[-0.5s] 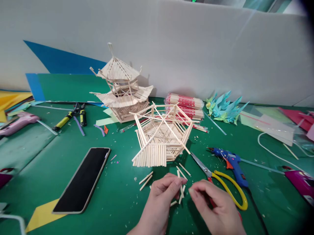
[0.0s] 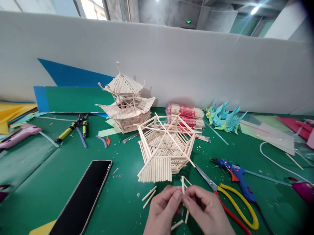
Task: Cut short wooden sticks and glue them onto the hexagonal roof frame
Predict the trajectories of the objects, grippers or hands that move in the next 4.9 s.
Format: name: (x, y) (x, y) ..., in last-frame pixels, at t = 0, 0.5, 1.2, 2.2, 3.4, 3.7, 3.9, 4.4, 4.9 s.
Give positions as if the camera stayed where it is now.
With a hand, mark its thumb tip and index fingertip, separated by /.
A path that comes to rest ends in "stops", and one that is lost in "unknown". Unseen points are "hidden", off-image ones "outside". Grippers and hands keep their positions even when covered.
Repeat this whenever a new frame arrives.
short wooden stick: (184, 187) (176, 169) (174, 168) (172, 169) stops
left hand: (181, 193)/(185, 191) (166, 183)/(165, 183) (161, 181)/(160, 188) (163, 180)/(164, 186) (163, 180)/(162, 187) (164, 180)/(163, 188) (163, 181)/(162, 188) (162, 181)/(161, 187) (164, 181)/(163, 185)
right hand: (181, 195)/(184, 208) (176, 173)/(179, 184) (174, 174)/(177, 186) stops

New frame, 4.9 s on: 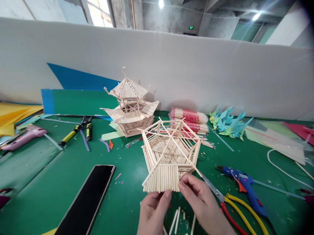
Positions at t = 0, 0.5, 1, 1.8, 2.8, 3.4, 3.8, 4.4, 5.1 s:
left hand: (171, 191)/(169, 195) (173, 188)/(172, 202) (170, 187)/(170, 198) (178, 184)/(179, 190) (179, 183)/(178, 179) (180, 184)/(180, 185) (170, 184)/(170, 198) (171, 184)/(169, 200) (180, 185)/(179, 179)
right hand: (180, 181)/(185, 195) (179, 183)/(184, 196) (182, 181)/(184, 195) (179, 179)/(182, 191) stops

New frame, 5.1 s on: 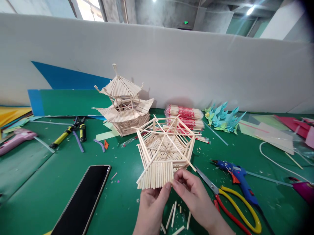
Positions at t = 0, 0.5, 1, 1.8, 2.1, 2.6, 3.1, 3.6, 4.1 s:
left hand: (174, 181)/(173, 175) (173, 181)/(172, 171) (163, 179)/(164, 193) (172, 182)/(172, 189) (173, 181)/(173, 174) (173, 180)/(173, 172) (174, 181)/(175, 178) (176, 182)/(176, 180) (140, 196)/(144, 205)
right hand: (172, 180)/(176, 188) (172, 179)/(175, 187) (172, 180)/(175, 188) (174, 176)/(175, 186) (173, 175)/(175, 185) (173, 175)/(176, 186) (173, 175)/(176, 186) (172, 175)/(175, 184) (200, 189)/(196, 191)

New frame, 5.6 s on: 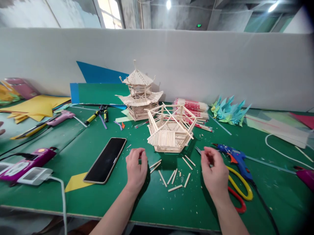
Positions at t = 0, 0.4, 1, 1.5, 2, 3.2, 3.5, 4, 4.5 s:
blue hot glue gun: (235, 156) (235, 156) (235, 156) (235, 156) (235, 156) (235, 156) (236, 156) (239, 144) (227, 144)
short wooden stick: (190, 160) (190, 160) (190, 158) (189, 155) (210, 156) (181, 156) (180, 156) (181, 159) (179, 153)
left hand: (144, 154)/(147, 153) (145, 153)/(147, 153) (146, 154)/(149, 154) (199, 184)/(204, 185) (202, 174)/(208, 182) (183, 157)/(179, 163) (183, 159)/(179, 164) (181, 158)/(178, 170) (180, 151)/(178, 161)
right hand: (203, 155)/(204, 149) (191, 163)/(187, 160) (189, 161)/(184, 164) (189, 151)/(187, 151) (206, 146)/(206, 151) (240, 163)/(247, 161) (236, 163)/(241, 164) (240, 149)/(234, 152) (224, 152)/(218, 153)

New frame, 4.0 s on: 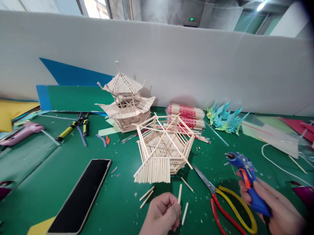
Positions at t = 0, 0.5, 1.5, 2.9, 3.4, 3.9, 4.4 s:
blue hot glue gun: (247, 173) (235, 177) (229, 175) stops
short wooden stick: (180, 196) (177, 191) (184, 186) (172, 172) (171, 171) (182, 202) outside
left hand: (181, 202)/(176, 214) (180, 194)/(177, 205) (188, 193)/(183, 202) (170, 175)/(169, 170) (171, 175)/(166, 167) (182, 211)/(180, 219) outside
right hand: (250, 184)/(242, 184) (234, 192)/(225, 189) (222, 182)/(221, 179) (170, 170)/(174, 176) (171, 169)/(174, 176) (180, 201)/(185, 210) (221, 206)/(217, 203)

